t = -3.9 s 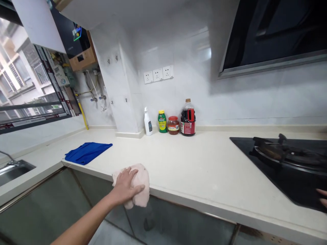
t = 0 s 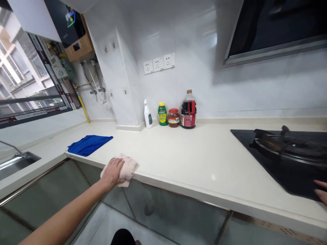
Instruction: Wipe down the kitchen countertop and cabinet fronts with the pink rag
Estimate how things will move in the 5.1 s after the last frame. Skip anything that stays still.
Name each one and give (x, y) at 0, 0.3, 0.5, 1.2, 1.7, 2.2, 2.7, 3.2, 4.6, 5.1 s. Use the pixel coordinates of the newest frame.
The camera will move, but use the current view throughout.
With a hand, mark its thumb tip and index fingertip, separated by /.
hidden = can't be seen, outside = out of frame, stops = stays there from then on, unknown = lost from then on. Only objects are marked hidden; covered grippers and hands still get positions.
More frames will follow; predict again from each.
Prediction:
pink rag: (122, 170) (169, 181) (206, 188) (301, 216) outside outside (280, 187) (251, 176) (181, 154) (240, 177)
left hand: (125, 179)/(127, 163) (176, 197)/(176, 175) (216, 208)/(215, 184) (266, 227)/(266, 189) (177, 173)/(179, 164) (176, 174)/(178, 164) (177, 173)/(178, 165) (176, 174)/(177, 166) (173, 169)/(171, 153) (175, 171)/(174, 159)

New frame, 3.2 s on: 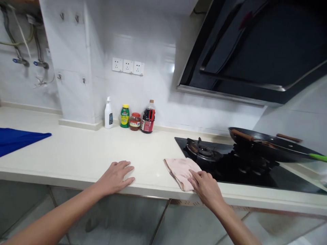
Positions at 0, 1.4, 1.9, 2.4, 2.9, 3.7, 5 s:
pink rag: (184, 172) (140, 158) (178, 174) (154, 152) (154, 188) (188, 192) (147, 145)
left hand: (133, 177)/(135, 170) (131, 173)/(130, 157) (133, 174)/(132, 163) (131, 171)/(129, 160) (128, 166)/(129, 165) (132, 168)/(131, 167) (96, 171)/(98, 163)
right hand: (190, 178)/(190, 171) (131, 167)/(129, 160) (181, 177)/(175, 169) (148, 153)/(150, 149) (162, 203)/(150, 191) (191, 201)/(186, 184) (141, 140)/(147, 137)

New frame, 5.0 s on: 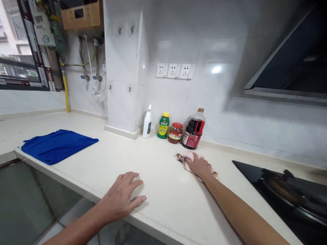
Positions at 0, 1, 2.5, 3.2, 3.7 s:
pink rag: (195, 165) (161, 226) (130, 208) outside hidden
left hand: (142, 198)/(143, 185) (127, 186)/(130, 180) (109, 179)/(114, 174) (155, 197)/(152, 195) (159, 200)/(154, 194)
right hand: (187, 158)/(194, 154) outside/(155, 215) (102, 205)/(102, 186) outside unknown

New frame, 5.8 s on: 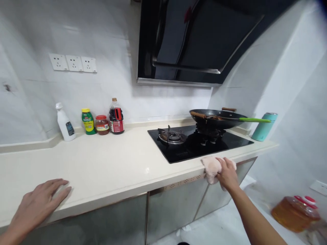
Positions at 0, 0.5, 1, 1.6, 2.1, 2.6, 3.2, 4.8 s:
pink rag: (217, 168) (171, 182) (149, 158) (150, 170) (151, 160) (68, 166) (138, 169) (123, 196)
right hand: (217, 172)/(215, 159) (171, 190)/(168, 172) (148, 164)/(154, 148) (165, 159)/(162, 159) (169, 156)/(166, 159) (164, 163)/(164, 164) (166, 159)/(164, 161) unknown

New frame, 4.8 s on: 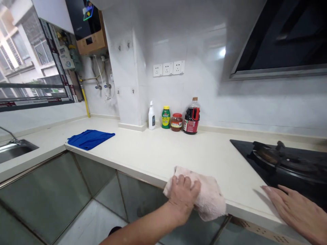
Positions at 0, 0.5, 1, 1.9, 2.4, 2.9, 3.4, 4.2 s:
pink rag: (198, 193) (144, 177) (138, 172) (216, 202) (204, 192) outside (294, 201) (222, 148)
left hand: (194, 203)/(197, 182) (139, 177)/(141, 171) (134, 180)/(138, 166) (205, 213)/(208, 185) (172, 172)/(170, 163) (172, 171)/(170, 163) (172, 173)/(170, 164) (171, 175)/(171, 164)

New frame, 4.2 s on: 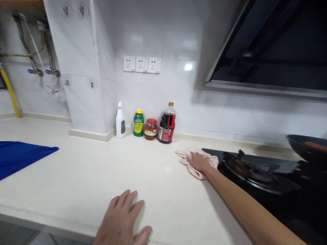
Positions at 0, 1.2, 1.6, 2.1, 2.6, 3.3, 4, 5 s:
pink rag: (198, 162) (136, 181) (194, 172) (218, 240) (212, 198) (164, 237) (169, 235) (34, 222)
left hand: (143, 227)/(144, 205) (135, 219)/(134, 199) (138, 214)/(135, 207) (139, 212)/(135, 205) (141, 212)/(137, 204) (140, 216)/(139, 205) outside/(196, 220) (48, 240)/(56, 200)
right hand: (188, 157)/(190, 155) (130, 184)/(129, 172) (186, 168)/(187, 162) outside/(204, 219) (206, 189)/(204, 178) outside/(152, 215) outside/(217, 217) outside/(219, 223)

